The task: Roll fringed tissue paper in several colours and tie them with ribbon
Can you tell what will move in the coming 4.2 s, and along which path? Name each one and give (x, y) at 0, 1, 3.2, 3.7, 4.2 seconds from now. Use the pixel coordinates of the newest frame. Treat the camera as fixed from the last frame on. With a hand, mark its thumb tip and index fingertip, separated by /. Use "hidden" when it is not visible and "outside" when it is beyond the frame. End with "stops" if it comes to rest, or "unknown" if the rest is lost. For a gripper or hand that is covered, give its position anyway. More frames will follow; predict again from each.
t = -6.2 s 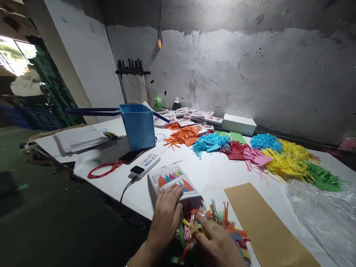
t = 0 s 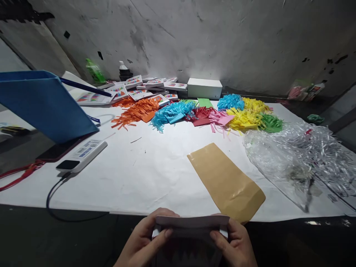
left hand: (172, 226)/(177, 223) (172, 241)/(176, 229) (186, 243)/(188, 232) (207, 248)/(210, 250) (208, 251)/(213, 253)
right hand: (213, 233)/(206, 223) (206, 233)/(205, 223) unknown

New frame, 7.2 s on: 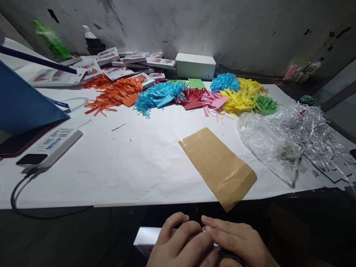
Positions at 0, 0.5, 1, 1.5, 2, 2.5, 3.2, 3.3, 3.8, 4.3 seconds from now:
printed white tassel box: (172, 241) (174, 245) (204, 241) (193, 217) (175, 217) (192, 232) stops
glossy brown sticker sheet: (218, 167) (218, 167) (218, 167) (218, 167) (207, 176) (208, 172) (207, 172) (207, 172) (207, 175) (203, 177)
right hand: outside/(208, 233) (223, 266)/(209, 240) (223, 250)/(213, 234) (213, 218)/(206, 210) (224, 205)/(226, 196) (227, 203)/(221, 197) (225, 207)/(218, 204) (225, 207)/(217, 204) (231, 216)/(221, 213) (214, 228)/(217, 227)

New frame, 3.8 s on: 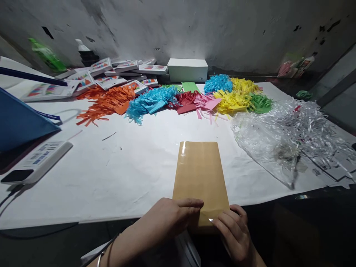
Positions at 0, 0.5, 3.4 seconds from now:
glossy brown sticker sheet: (200, 182) (189, 186) (187, 176)
left hand: (186, 219)/(203, 215) (148, 201)/(158, 196) (178, 200)/(189, 174)
right hand: (225, 227)/(214, 223) (198, 246)/(203, 245) unknown

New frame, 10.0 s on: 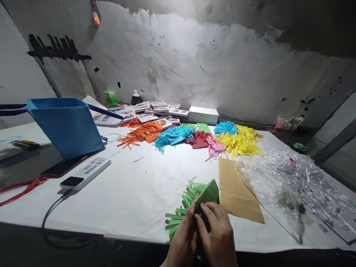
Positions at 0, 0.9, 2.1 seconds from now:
green fringed tissue stack: (195, 209) (195, 208) (203, 218)
left hand: (198, 221)/(199, 202) (203, 202)/(211, 208) (202, 198)/(213, 194)
right hand: (203, 213)/(200, 205) (205, 214)/(201, 206) (220, 197)/(211, 195)

